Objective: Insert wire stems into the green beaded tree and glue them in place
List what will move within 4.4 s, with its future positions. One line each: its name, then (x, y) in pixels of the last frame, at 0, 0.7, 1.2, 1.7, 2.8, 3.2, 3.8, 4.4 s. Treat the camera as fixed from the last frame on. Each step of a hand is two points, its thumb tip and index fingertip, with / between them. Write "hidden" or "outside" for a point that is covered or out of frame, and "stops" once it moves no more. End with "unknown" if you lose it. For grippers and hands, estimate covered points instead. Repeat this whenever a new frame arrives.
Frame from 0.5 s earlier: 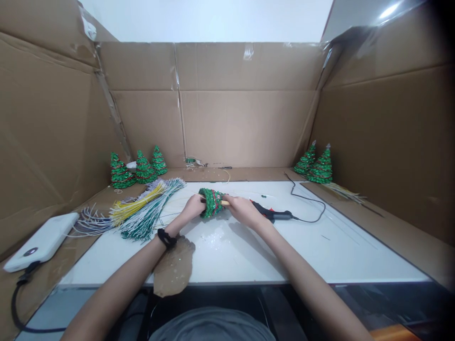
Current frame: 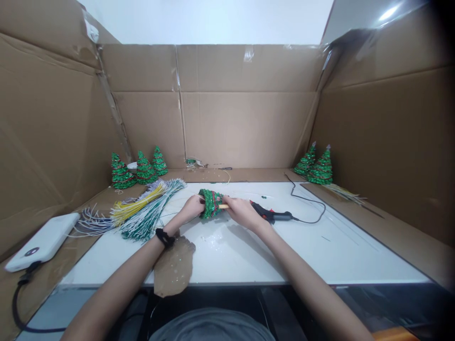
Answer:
wooden-handled awl: (223, 206) (224, 204) (220, 204) (228, 200) (227, 196) (222, 196) (225, 195) (227, 193)

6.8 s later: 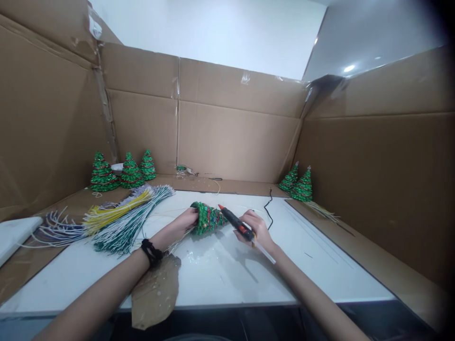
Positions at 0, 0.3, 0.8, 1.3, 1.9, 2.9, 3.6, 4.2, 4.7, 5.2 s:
black hot glue gun: (238, 224) (237, 226) (236, 227) (236, 227) (255, 219) (258, 228) stops
wooden-handled awl: hidden hidden hidden hidden hidden (221, 208) (225, 209) (225, 217) stops
right hand: (235, 229)/(239, 229) (234, 233)/(239, 234) (232, 232)/(240, 234) (233, 232)/(241, 235) (256, 225)/(254, 221) (214, 206)/(218, 212) (217, 205)/(214, 208) (214, 218)/(207, 209) stops

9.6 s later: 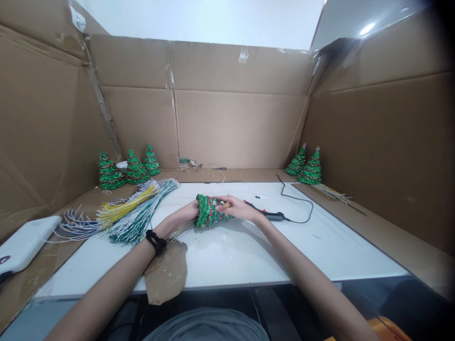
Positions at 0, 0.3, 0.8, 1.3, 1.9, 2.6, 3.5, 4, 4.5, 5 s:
wooden-handled awl: (225, 205) (225, 204) (224, 204) (221, 203) (223, 202) (223, 204) (223, 204) (227, 196) (246, 210) (248, 217)
right hand: (216, 208)/(209, 199) (216, 209)/(210, 199) (214, 213)/(210, 199) (215, 215)/(206, 200) (215, 214)/(205, 199) (215, 216)/(207, 199) (215, 215)/(207, 198) (218, 196)/(212, 191) (232, 196)/(235, 210) (230, 201)/(233, 224)

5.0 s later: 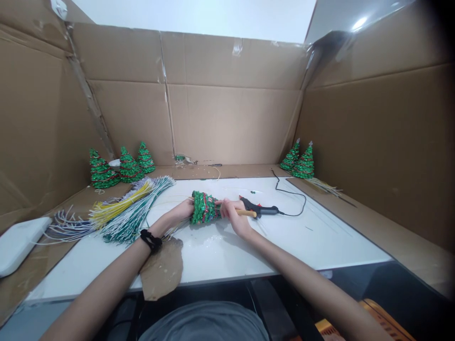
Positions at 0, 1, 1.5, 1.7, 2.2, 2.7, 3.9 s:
wooden-handled awl: (242, 212) (241, 210) (239, 203) (235, 199) (232, 187) (232, 196) (231, 196)
left hand: (207, 208)/(213, 207) (210, 205)/(212, 209) (210, 205)/(214, 207) (206, 210)/(211, 209) (196, 206)/(198, 209) (203, 205)/(200, 211) (207, 205)/(202, 210)
right hand: (225, 197)/(229, 219) (223, 196)/(227, 218) (221, 192)/(226, 213) (218, 190)/(224, 210) (216, 184)/(223, 199) (217, 187)/(222, 205) (217, 187)/(222, 205)

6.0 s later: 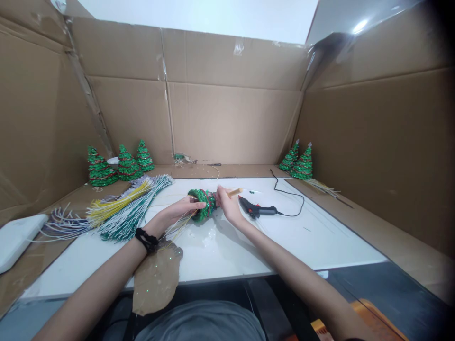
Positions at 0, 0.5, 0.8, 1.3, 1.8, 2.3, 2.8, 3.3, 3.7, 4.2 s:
green beaded tree with wire stems: (204, 205) (204, 205) (204, 205) (204, 205) (202, 201) (205, 197) stops
wooden-handled awl: (232, 193) (231, 197) (231, 197) (231, 197) (237, 198) (242, 184) (256, 190) (262, 178) (257, 180) (247, 190)
left hand: (208, 206)/(208, 208) (208, 203)/(206, 207) (209, 206)/(206, 209) (209, 206)/(204, 211) (202, 197)/(200, 202) (203, 196)/(200, 202) (196, 190)/(191, 191) (192, 187)/(192, 180) (201, 194)/(204, 195) (202, 197)/(206, 199)
right hand: (219, 185)/(222, 200) (218, 187)/(222, 203) (218, 187)/(222, 203) (218, 187)/(222, 202) (221, 186)/(223, 202) (247, 190)/(237, 185) (262, 194)/(260, 193) (265, 182)/(261, 179) (262, 185)/(260, 182) (251, 192)/(250, 192)

